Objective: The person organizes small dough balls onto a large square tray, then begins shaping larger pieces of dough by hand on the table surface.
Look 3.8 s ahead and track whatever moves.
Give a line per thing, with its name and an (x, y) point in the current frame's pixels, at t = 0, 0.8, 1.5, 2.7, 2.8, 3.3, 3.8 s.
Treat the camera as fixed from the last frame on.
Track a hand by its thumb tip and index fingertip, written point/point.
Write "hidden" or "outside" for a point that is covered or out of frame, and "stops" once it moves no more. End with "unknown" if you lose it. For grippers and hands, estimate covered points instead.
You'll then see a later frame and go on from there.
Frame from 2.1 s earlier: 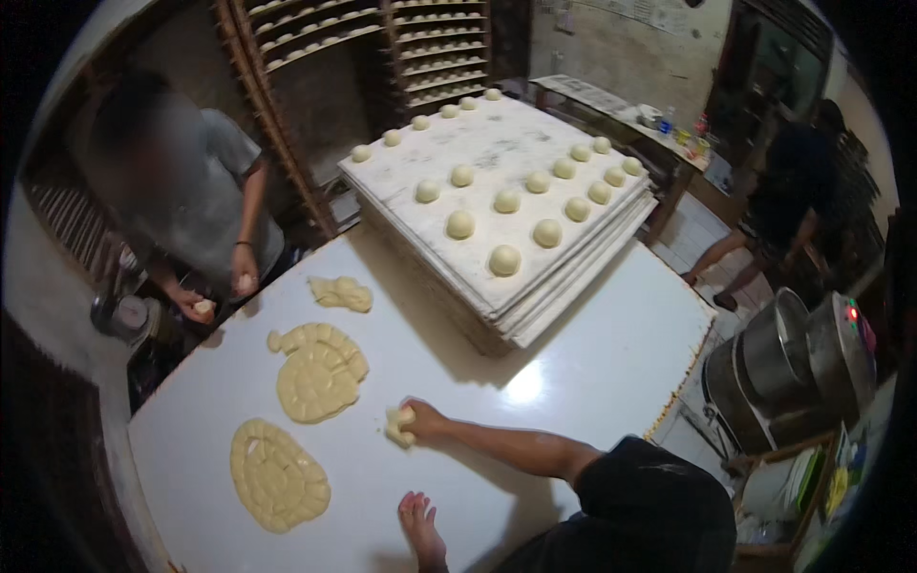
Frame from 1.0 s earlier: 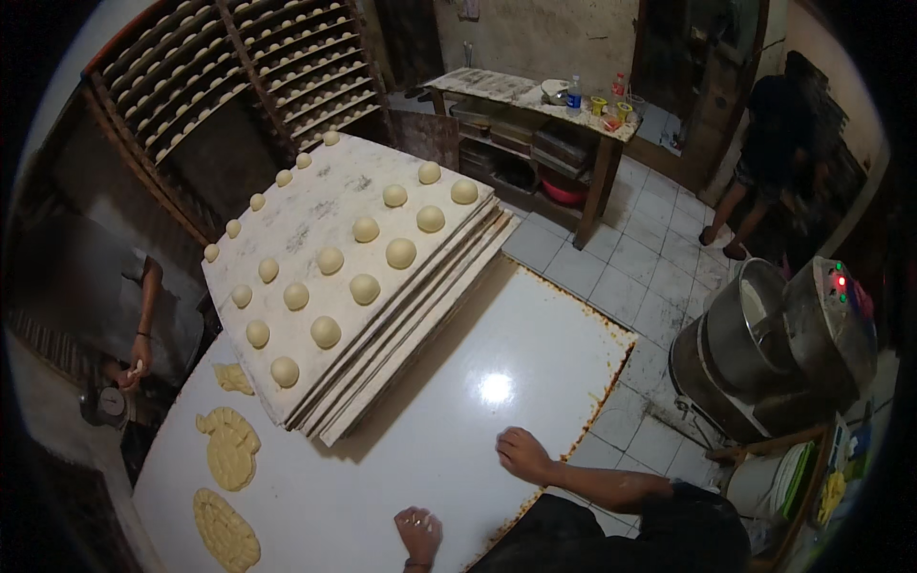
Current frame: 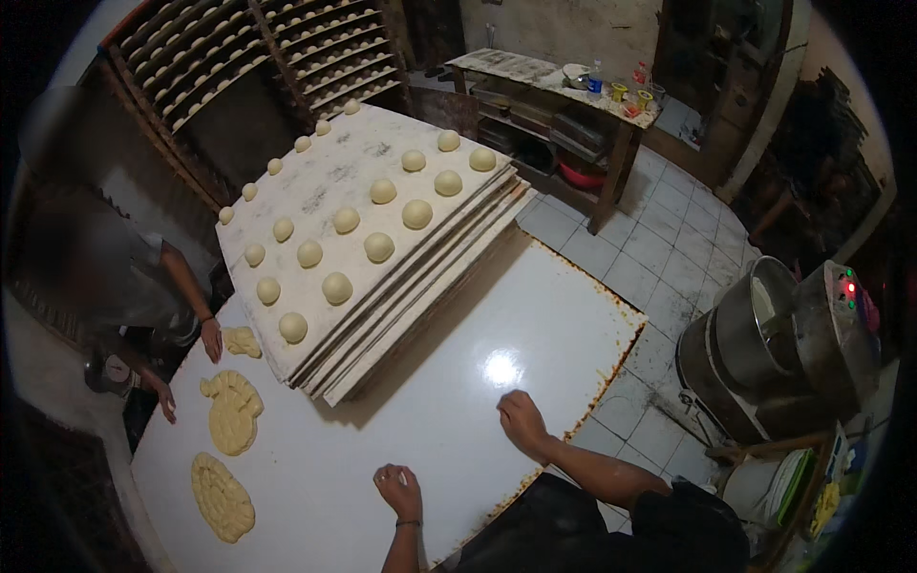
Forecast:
small dough ball: hidden hidden hidden (363, 145) (348, 159) (348, 168) (348, 168)
small dough ball: hidden hidden hidden (321, 514) (267, 458) (279, 322) (314, 193)
left hand: (403, 471)/(401, 471) (395, 495)/(392, 496) (396, 490)/(392, 490) (308, 517)/(307, 510) (250, 462)/(248, 455) (323, 189)/(309, 179) (338, 512)/(335, 503)
right hand: (503, 405)/(504, 404) (522, 420)/(522, 419) (528, 427)/(527, 424) (366, 152)/(357, 140) (351, 166)/(343, 157) (541, 194)/(533, 186) (393, 490)/(386, 487)

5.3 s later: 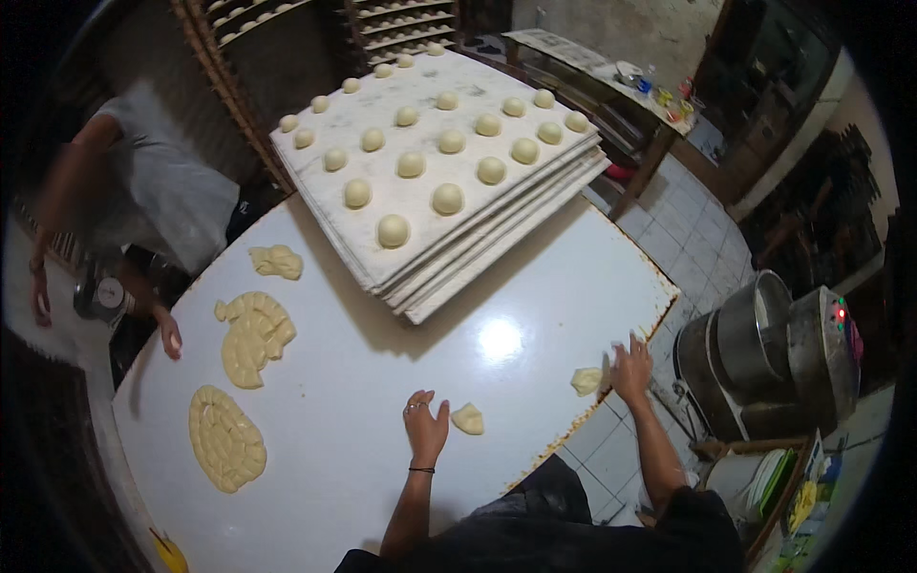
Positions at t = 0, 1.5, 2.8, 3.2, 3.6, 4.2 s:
small dough ball: (586, 381) hidden (625, 272) (524, 70) (503, 75) (503, 75)
small dough ball: (467, 418) (451, 395) (405, 404) (355, 389) (470, 82) (482, 82)
left hand: (453, 408)/(438, 399) (455, 388)/(455, 391) (407, 396)/(404, 396) (343, 386)/(330, 387) (480, 85)/(472, 77) (536, 270)/(506, 237)
right hand: (610, 361)/(614, 344) (565, 346)/(566, 342) (634, 262)/(621, 262) (518, 80)/(511, 66) (590, 80)/(580, 72) (565, 314)/(551, 309)

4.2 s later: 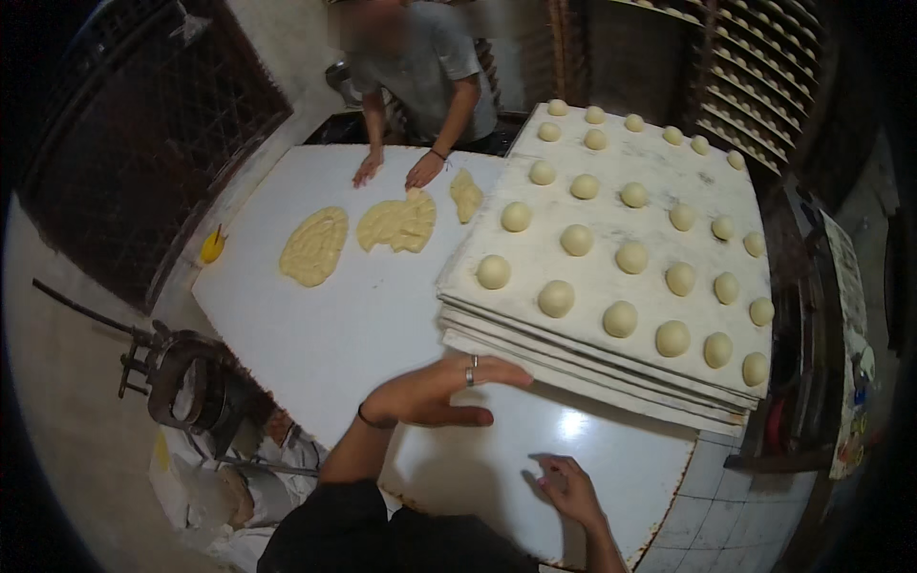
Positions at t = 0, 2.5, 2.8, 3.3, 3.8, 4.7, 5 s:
small dough ball: hidden hidden hidden hidden hidden (444, 471) (411, 469)
small dough ball: hidden (420, 426) (436, 409) (407, 391) (433, 419) (406, 404) (403, 461)
left hand: (495, 429)/(525, 383) (428, 424)/(430, 417) (438, 408)/(438, 406) (418, 398)/(413, 399) (436, 412)/(434, 407) (409, 399)/(415, 401) (413, 454)/(421, 456)
right hand: (544, 477)/(547, 461) (511, 483)/(516, 482) (535, 485)/(537, 485) (536, 496)/(538, 496) (517, 484)/(518, 485) (431, 461)/(439, 459) (392, 467)/(409, 450)

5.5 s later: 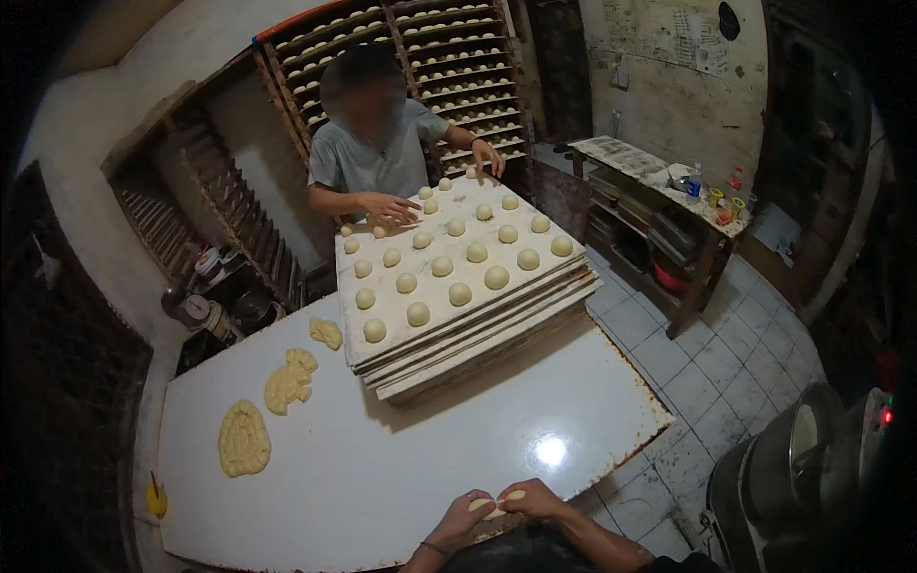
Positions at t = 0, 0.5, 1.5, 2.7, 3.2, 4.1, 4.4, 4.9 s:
small dough ball: (513, 497) (534, 485) hidden (635, 266) (492, 184) stops
small dough ball: (480, 506) (410, 523) hidden hidden (418, 195) (461, 193) stops
left hand: (494, 500)/(492, 500) (421, 517)/(410, 515) (416, 492)/(413, 493) (343, 494)/(352, 488) (426, 203)/(418, 196) (484, 350)/(498, 326) (478, 566)/(485, 545) outside
right hand: (499, 505)/(498, 501) (524, 485)/(534, 473) (531, 476)/(532, 473) (634, 269)/(629, 255) (490, 187)/(493, 176) (573, 399)/(564, 399) (460, 481)/(454, 478) (298, 408)/(308, 405)

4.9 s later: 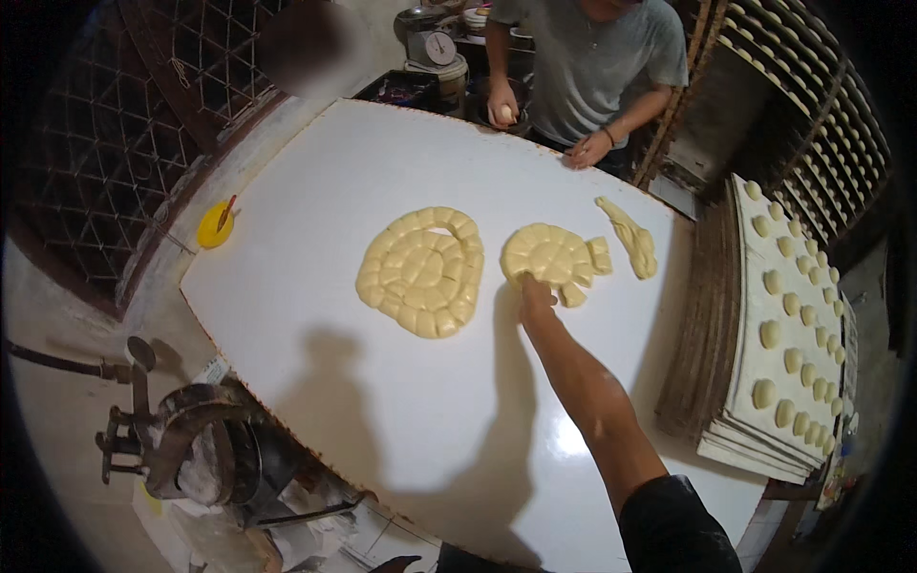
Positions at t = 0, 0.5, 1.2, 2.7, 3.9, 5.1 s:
small dough ball: (524, 278) (540, 329) (697, 492) stops
small dough ball: hidden hidden (572, 523) (594, 504) (589, 461) (646, 468)
left hand: outside/(415, 556) (454, 438)/(464, 435) (595, 493)/(595, 482) (598, 500)/(595, 501) (594, 455)/(593, 455) (647, 469)/(646, 454)
right hand: (519, 283)/(529, 286) (527, 333)/(541, 323) (656, 561)/(667, 560) (652, 532)/(655, 532) (662, 543)/(665, 542) (660, 530)/(679, 517)

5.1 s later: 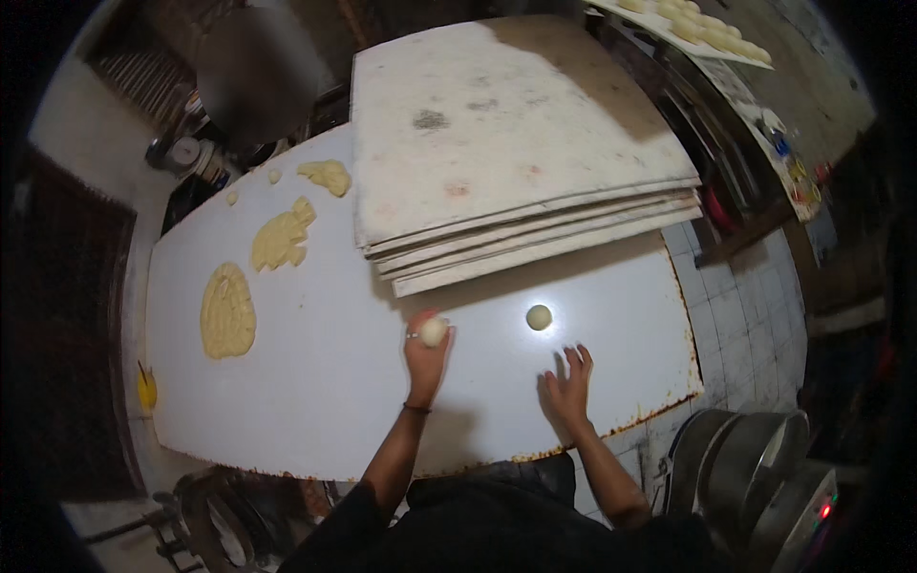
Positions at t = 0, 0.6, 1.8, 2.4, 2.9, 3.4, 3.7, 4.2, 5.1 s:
small dough ball: (433, 331) (482, 331) stops
piece of dough: hidden hidden (422, 413) (539, 425) hidden hidden hidden hidden (514, 418)
piece of dough: hidden hidden (368, 393) (404, 416) (393, 365) (406, 412) (403, 410) (366, 394) (367, 389)
left hand: (448, 330)/(435, 317) (278, 275)/(267, 271) (378, 387)/(372, 380) (417, 427)/(416, 416) (404, 363)/(401, 361) (419, 412)/(416, 412) (411, 402)/(409, 404) (375, 384)/(373, 388) (381, 386)/(377, 386)
right hand: (550, 375)/(565, 351) (480, 400)/(482, 396) (416, 419)/(441, 411) (529, 436)/(531, 429) (559, 375)/(560, 373) (531, 415)/(533, 413) (520, 408)/(521, 410) (559, 393)/(561, 392) (504, 423)/(510, 416)

